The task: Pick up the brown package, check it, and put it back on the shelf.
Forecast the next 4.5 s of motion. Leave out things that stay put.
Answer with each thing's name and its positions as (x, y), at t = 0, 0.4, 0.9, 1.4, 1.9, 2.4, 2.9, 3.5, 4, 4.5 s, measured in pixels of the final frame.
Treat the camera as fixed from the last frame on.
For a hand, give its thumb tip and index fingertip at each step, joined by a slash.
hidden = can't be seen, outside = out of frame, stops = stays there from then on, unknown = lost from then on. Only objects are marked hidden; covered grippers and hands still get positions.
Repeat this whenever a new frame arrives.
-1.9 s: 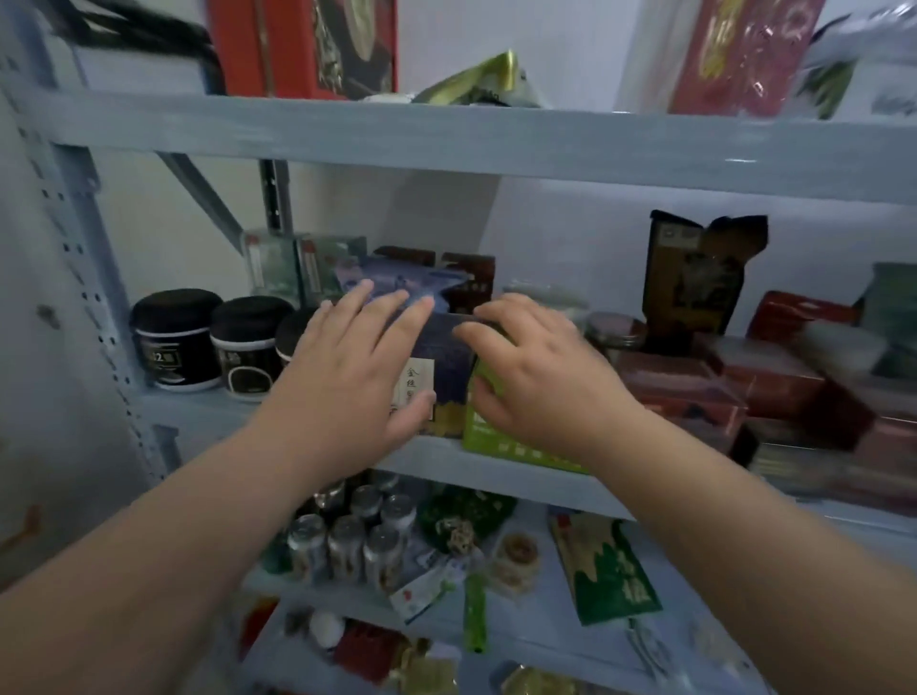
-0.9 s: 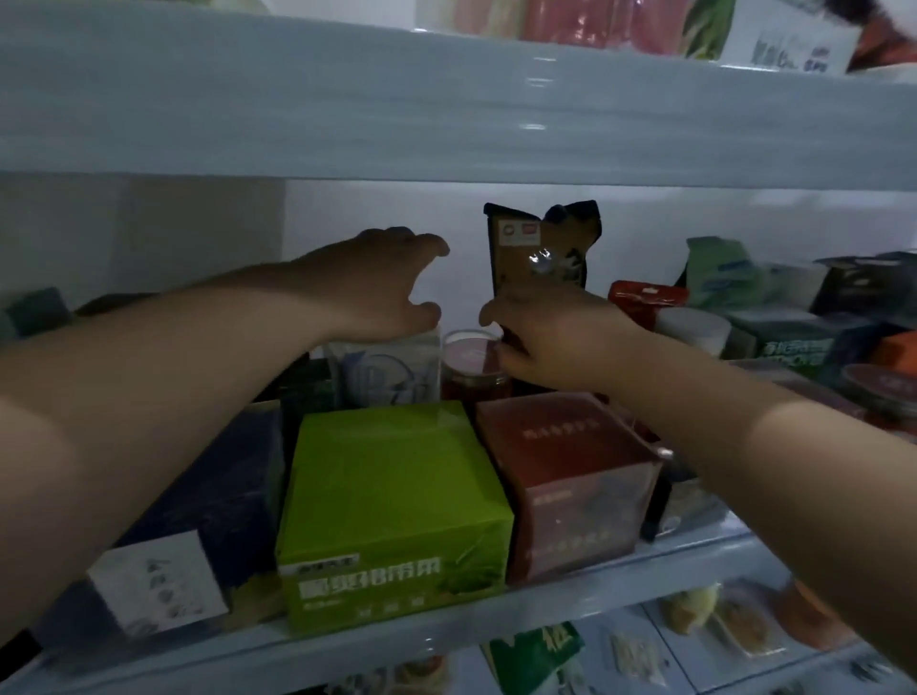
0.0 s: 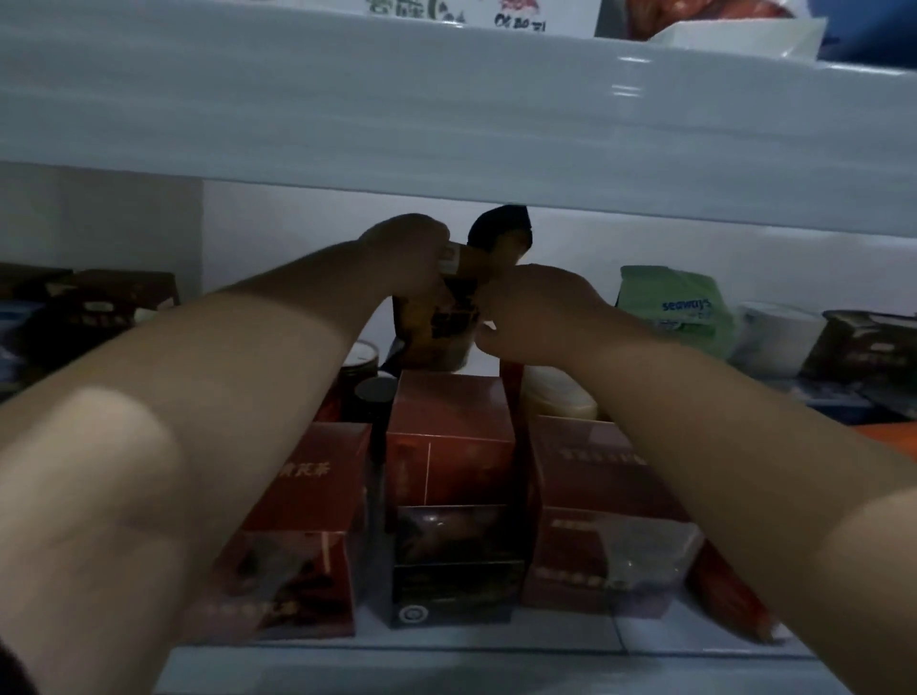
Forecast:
brown snack package: (451, 298) (442, 288) (353, 491) hidden hidden outside outside outside outside hidden
left hand: (452, 300)/(430, 265) (391, 311)/(387, 295) (104, 562)/outside unknown
right hand: (481, 323)/(497, 325) (506, 369)/(531, 364) (400, 528)/(445, 379) unknown

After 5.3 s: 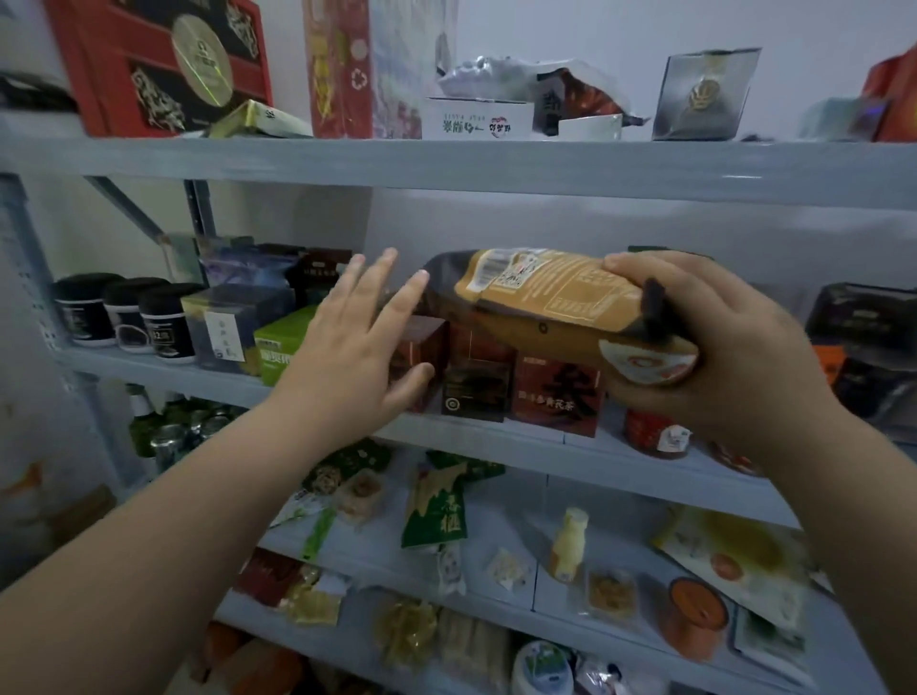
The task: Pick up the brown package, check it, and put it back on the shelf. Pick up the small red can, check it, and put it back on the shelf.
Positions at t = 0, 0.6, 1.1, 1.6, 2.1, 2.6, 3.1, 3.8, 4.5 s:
brown snack package: (559, 308) (466, 258) (491, 263) (518, 280) (517, 278) stops
small clear can with red label: (442, 304) (442, 304) (442, 304) (442, 304) (444, 318) (429, 267) (420, 247) (391, 369) (294, 512)
clear plastic can lid: (443, 299) (443, 299) (443, 299) (443, 299) (440, 276) (437, 252) (414, 221) (384, 337) (320, 465)
left hand: (424, 366)/(413, 277) (422, 331)/(432, 280) (414, 277)/(421, 255) (447, 269)/(443, 262) (454, 317)/(440, 307) (448, 269)/(439, 242) (431, 243)/(416, 210) (360, 355)/(393, 351) (267, 504)/(303, 500)
right hand: (608, 362)/(614, 261) (483, 278)/(459, 219) (472, 261)/(472, 224) (492, 274)/(498, 233) (487, 275)/(492, 213) (472, 266)/(479, 204) (420, 277)/(435, 220) (385, 389)/(408, 338) (312, 476)/(335, 485)

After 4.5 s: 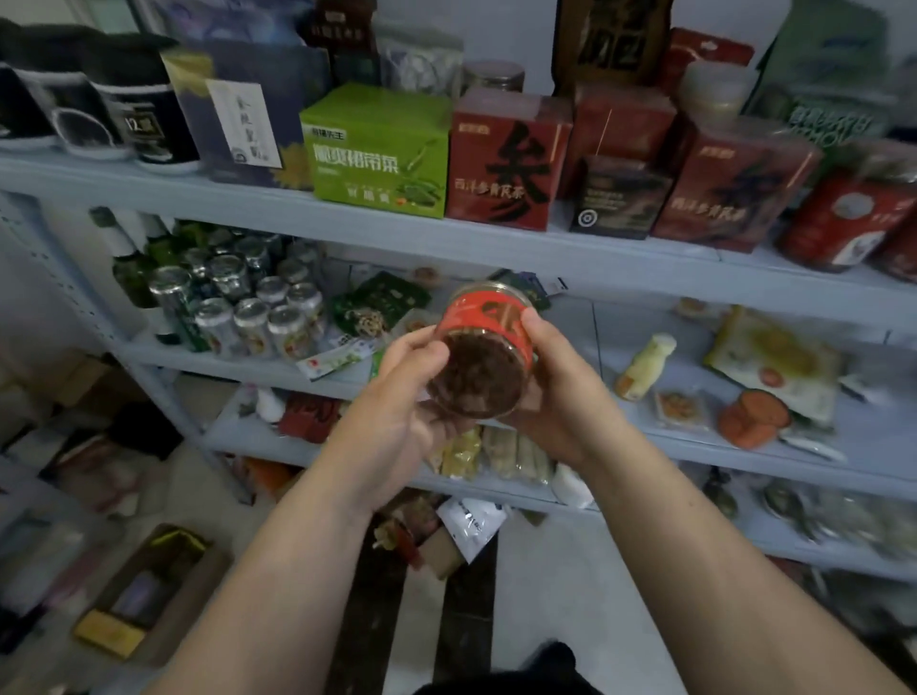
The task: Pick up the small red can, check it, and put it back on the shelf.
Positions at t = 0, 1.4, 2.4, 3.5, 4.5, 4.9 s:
small clear can with red label: (483, 351) (378, 388) (390, 402) (352, 400) (384, 371) (452, 335)
clear plastic can lid: (490, 294) (424, 377) (453, 363) (391, 395) (427, 359) (503, 320)
left hand: (449, 344)/(455, 339) (357, 347)/(377, 341) (383, 417)/(379, 357) (355, 378)/(358, 342) (375, 328)/(379, 320) (453, 307)/(430, 287)
right hand: (507, 305)/(480, 320) (430, 412)/(413, 302) (468, 376)/(447, 287) (384, 387)/(385, 321) (431, 386)/(418, 284) (494, 340)/(479, 259)

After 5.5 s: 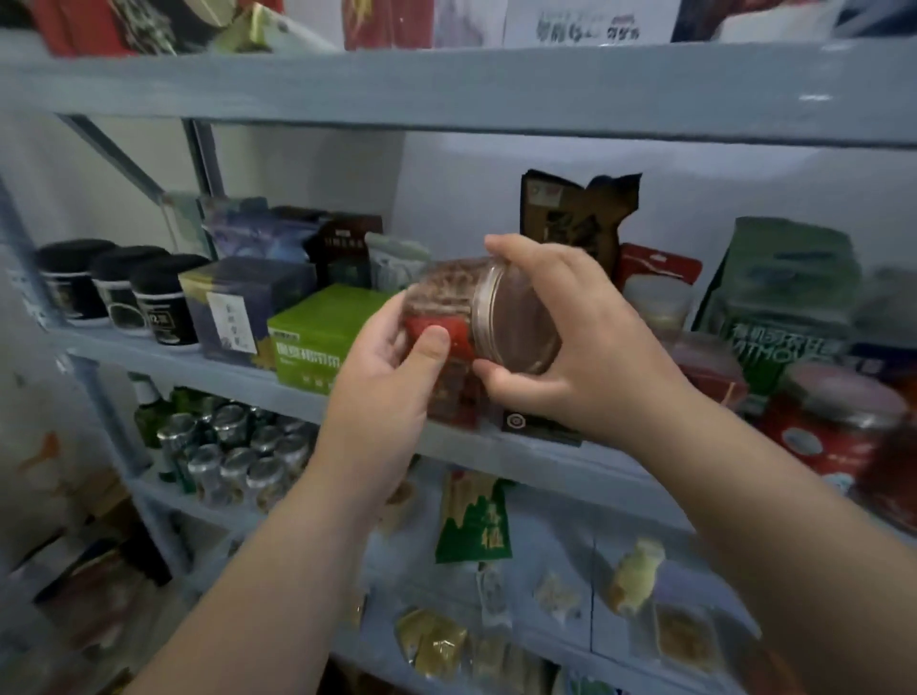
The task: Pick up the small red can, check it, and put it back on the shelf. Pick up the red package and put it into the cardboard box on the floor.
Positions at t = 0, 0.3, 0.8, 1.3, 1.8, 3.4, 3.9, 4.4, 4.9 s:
small clear can with red label: (470, 315) (496, 229) (462, 223) (477, 282) (485, 283) stops
clear plastic can lid: (517, 317) (504, 230) (464, 200) (475, 262) (486, 277) stops
red snack pouch: (656, 269) (656, 269) (656, 269) (656, 269) (656, 269) (656, 269) (693, 255) (742, 234) (807, 272)
left hand: (444, 326)/(446, 285) (478, 313)/(459, 242) (472, 296)/(476, 259) (462, 316)/(472, 297) (451, 301)/(466, 286) unknown
right hand: (476, 372)/(488, 240) (495, 278)/(478, 176) (451, 227)/(455, 176) (450, 268)/(474, 246) (449, 235)/(455, 224) (737, 286)/(714, 262) (749, 280)/(731, 261) (766, 266)/(774, 223) (753, 317)/(762, 270)

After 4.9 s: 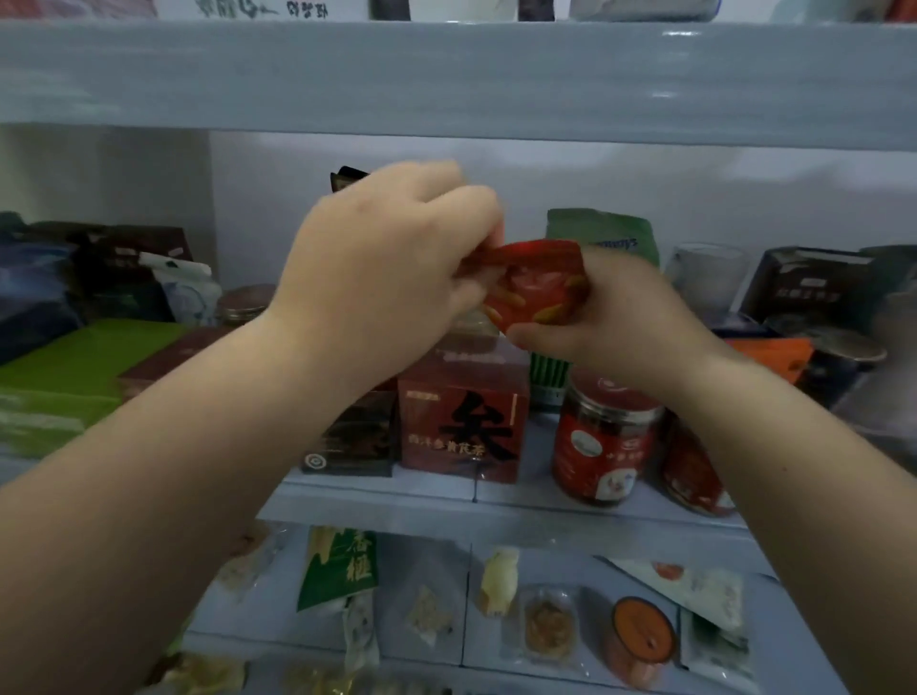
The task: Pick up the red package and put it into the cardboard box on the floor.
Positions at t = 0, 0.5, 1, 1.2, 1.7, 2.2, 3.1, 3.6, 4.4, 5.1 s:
red snack pouch: (532, 284) (372, 529) outside outside outside (442, 692) outside outside outside outside
left hand: (487, 253)/(466, 237) outside/(277, 524) outside/(357, 675) outside/(426, 664) outside/(513, 691) outside outside outside outside outside
right hand: (503, 333)/(501, 281) (344, 586)/(380, 536) outside/(366, 656) outside/(451, 644) outside/(507, 640) outside/(468, 689) outside outside outside outside

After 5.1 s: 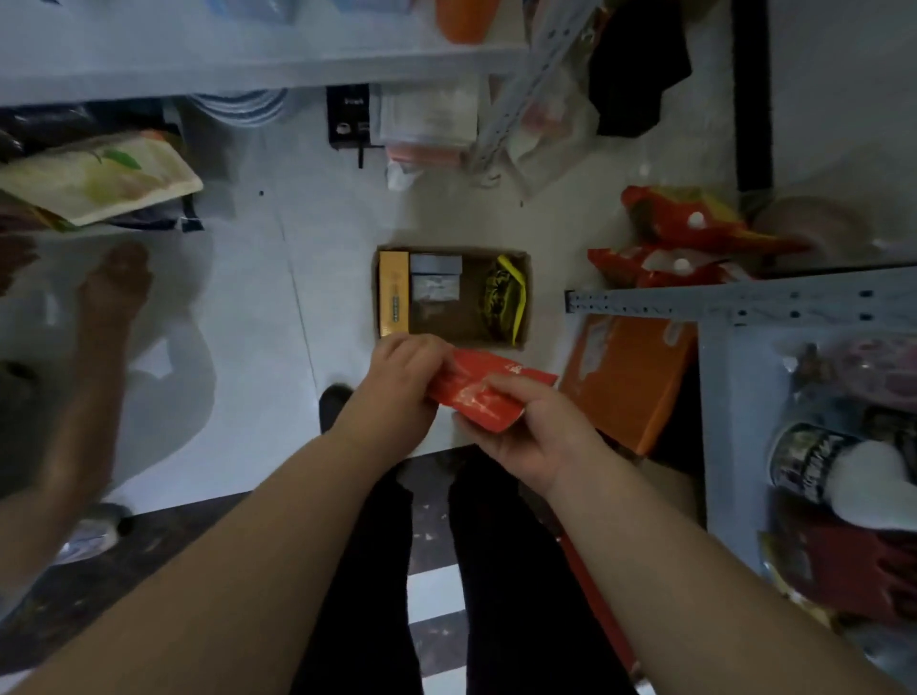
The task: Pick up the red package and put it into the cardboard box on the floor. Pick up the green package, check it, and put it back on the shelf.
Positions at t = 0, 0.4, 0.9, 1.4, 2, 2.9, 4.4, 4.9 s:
red snack pouch: (484, 387) (498, 307) (467, 282) (473, 272) (469, 291) hidden hidden hidden
left hand: (424, 399)/(447, 372) (421, 360)/(423, 310) (430, 335)/(428, 288) (424, 342)/(422, 299) (445, 356)/(437, 309) unknown
right hand: (479, 381)/(477, 381) (489, 294)/(499, 286) (467, 272)/(486, 255) (464, 280)/(485, 253) (468, 352)/(478, 295) unknown

